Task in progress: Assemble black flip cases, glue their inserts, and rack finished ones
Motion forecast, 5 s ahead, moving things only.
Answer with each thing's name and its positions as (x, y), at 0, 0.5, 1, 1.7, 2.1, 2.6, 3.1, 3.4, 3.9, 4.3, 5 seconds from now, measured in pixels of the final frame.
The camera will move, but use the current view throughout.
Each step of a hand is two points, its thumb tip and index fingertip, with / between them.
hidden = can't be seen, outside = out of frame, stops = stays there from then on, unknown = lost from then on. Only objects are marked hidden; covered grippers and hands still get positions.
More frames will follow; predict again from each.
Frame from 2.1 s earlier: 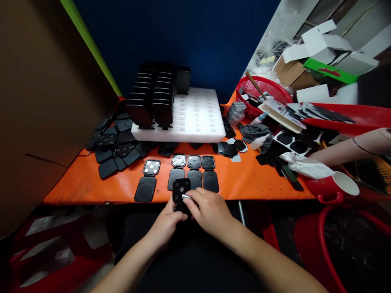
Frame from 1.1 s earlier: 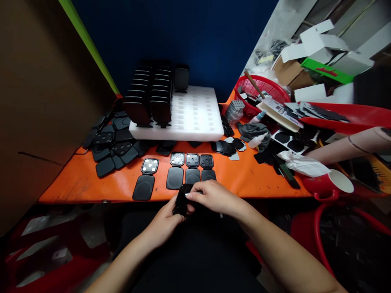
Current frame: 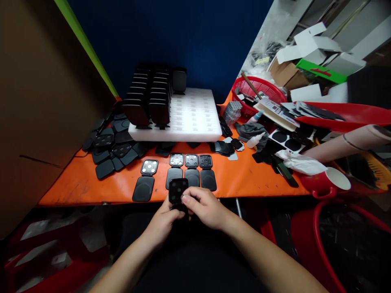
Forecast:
black flip case: (178, 199) (182, 206) (183, 209) (179, 217) (178, 214) (181, 201) (184, 196) (183, 194) (182, 195) (186, 211) (180, 198)
silver rod of stacked magnets: (193, 192) (198, 191) (199, 188) (195, 187) (193, 186) (187, 195) (187, 196) (186, 196) (190, 191) (194, 186) (188, 196)
left hand: (184, 212)/(187, 196) (186, 224)/(191, 210) (185, 227)/(192, 211) (182, 223)/(188, 203) (182, 218)/(187, 205) (187, 211)/(190, 196) (188, 209)/(193, 198) (186, 210)/(191, 205) (189, 209)/(190, 197) (190, 207)/(192, 197) (187, 196)/(189, 190)
right hand: (182, 199)/(183, 206) (189, 197)/(197, 199) (191, 192)/(193, 192) (191, 189)/(197, 198) (192, 185)/(193, 193) (186, 196)/(188, 199) (182, 205)/(188, 201) (180, 202)/(187, 200) (182, 199)/(185, 205) (196, 184)/(193, 185) (188, 196)/(186, 199)

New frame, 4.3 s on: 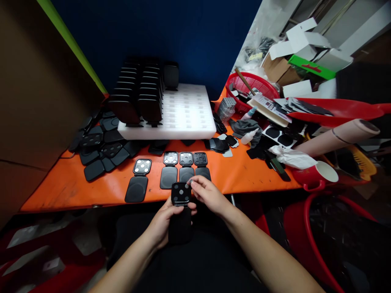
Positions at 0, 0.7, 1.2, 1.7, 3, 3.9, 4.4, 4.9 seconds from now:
black flip case: (180, 211) (175, 197) (178, 194) (177, 204) (174, 200) (170, 243) (176, 244) (167, 243)
silver rod of stacked magnets: (188, 185) (182, 196) (180, 197) (180, 194) (184, 202) (190, 256) (195, 257) (188, 255)
left hand: (185, 207)/(187, 196) (181, 196)/(183, 189) (178, 206)/(181, 190) (185, 209)/(185, 194) (178, 199)/(181, 203) (171, 246)/(182, 234) (178, 249)/(188, 237) (171, 246)/(178, 237)
right hand: (190, 183)/(188, 184) (182, 196)/(180, 198) (177, 200)/(180, 200) (180, 193)/(178, 202) (183, 197)/(183, 209) (182, 226)/(180, 241) (186, 229)/(185, 242) (177, 231)/(177, 245)

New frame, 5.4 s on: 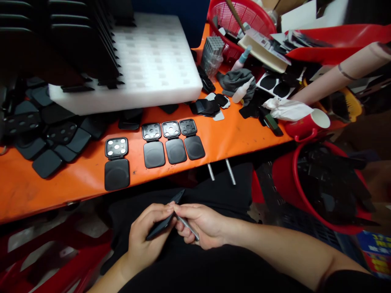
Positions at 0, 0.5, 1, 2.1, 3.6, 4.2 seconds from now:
black flip case: (165, 218) (163, 198) (168, 211) (220, 146) (209, 139) (209, 139)
silver rod of stacked magnets: (188, 226) (184, 212) (190, 211) (236, 142) hidden hidden
left hand: (169, 220)/(175, 215) (168, 198)/(171, 198) (173, 208)/(178, 202) (206, 163)/(206, 146) (202, 166)/(205, 148) (211, 181)/(220, 173)
right hand: (172, 206)/(175, 219) (177, 197)/(173, 205) (179, 196)/(183, 208) (225, 142)/(227, 150) (238, 135)/(237, 138) (299, 114)/(294, 123)

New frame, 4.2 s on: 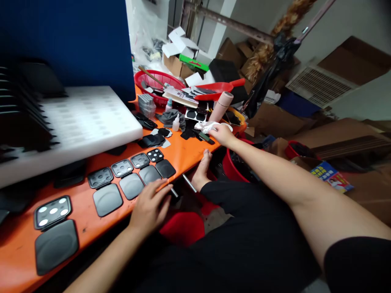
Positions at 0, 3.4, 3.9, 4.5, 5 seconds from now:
black flip case: (105, 191) (106, 194) (128, 202) (130, 199) (126, 211)
silver rod of stacked magnets: hidden (160, 151) (127, 194) (131, 196) (124, 199)
left hand: (171, 198)/(175, 186) (111, 195)/(96, 186) (131, 215)/(123, 194) (135, 222)/(136, 201) (138, 219)/(132, 201)
right hand: (209, 130)/(211, 135) (161, 157)/(154, 158) (129, 193)/(133, 200) (120, 208)/(135, 202) (126, 199)/(128, 209)

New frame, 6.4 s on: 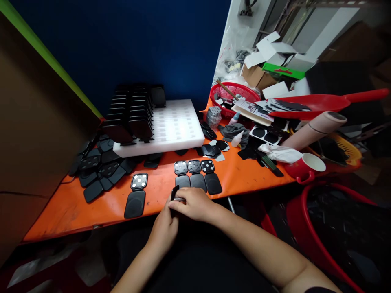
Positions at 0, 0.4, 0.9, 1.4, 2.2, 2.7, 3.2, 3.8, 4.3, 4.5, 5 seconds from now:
black flip case: (175, 196) (171, 201) (174, 197) (173, 196) (171, 200) (170, 200) (173, 199) (175, 209) (173, 210) (165, 205) (175, 216)
silver rod of stacked magnets: (178, 199) (176, 194) (177, 198) (176, 197) (173, 196) (173, 196) (175, 205) (177, 196) (177, 197) (178, 197) (184, 215)
left hand: (176, 212)/(178, 194) (177, 212)/(174, 190) (174, 215)/(178, 199) (173, 211)/(177, 197) (173, 211)/(171, 190) (177, 212)/(176, 192) (177, 212)/(176, 190) (178, 222)/(172, 192) (177, 221)/(176, 198) (170, 205)/(175, 199) (166, 229)/(177, 209)
right hand: (169, 205)/(179, 204) (176, 196)/(176, 196) (170, 207)/(180, 204) (169, 205)/(178, 202) (173, 200)/(176, 201) (175, 196)/(172, 204) (171, 209)/(177, 209) (178, 197)/(179, 203) (173, 201)/(175, 208) (178, 190)/(176, 202) (177, 206)/(181, 216)

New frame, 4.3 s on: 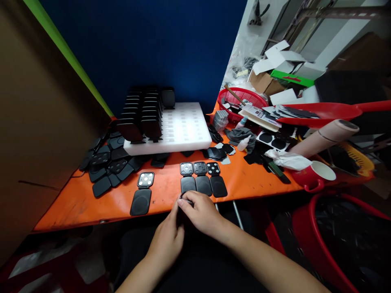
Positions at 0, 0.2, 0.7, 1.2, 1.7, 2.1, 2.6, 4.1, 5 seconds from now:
black flip case: (180, 210) (173, 204) (181, 215) (171, 211) (178, 228) (161, 199) (166, 184) (165, 190) (165, 190)
black flip case: (188, 177) (188, 177) (188, 177) (188, 177) (188, 177) (188, 177) (188, 177) (185, 194) (181, 199)
silver rod of stacked magnets: (185, 196) (185, 196) (191, 215) (193, 218) (193, 228) (188, 203) (203, 185) (189, 191) (187, 196)
left hand: (182, 221)/(182, 198) (177, 204)/(182, 198) (172, 227)/(184, 209) (174, 208)/(176, 206) (181, 229)/(186, 216) (164, 191)/(158, 180) (173, 203)/(176, 187) (187, 203)/(188, 188) (187, 212)/(187, 194)
right hand: (180, 200)/(182, 208) (186, 190)/(183, 201) (184, 205)/(188, 215) (189, 201)/(184, 214) (187, 214)/(187, 223) (181, 205)/(184, 210) (203, 188)/(199, 187) (188, 194)/(188, 195) (187, 199)/(185, 205)

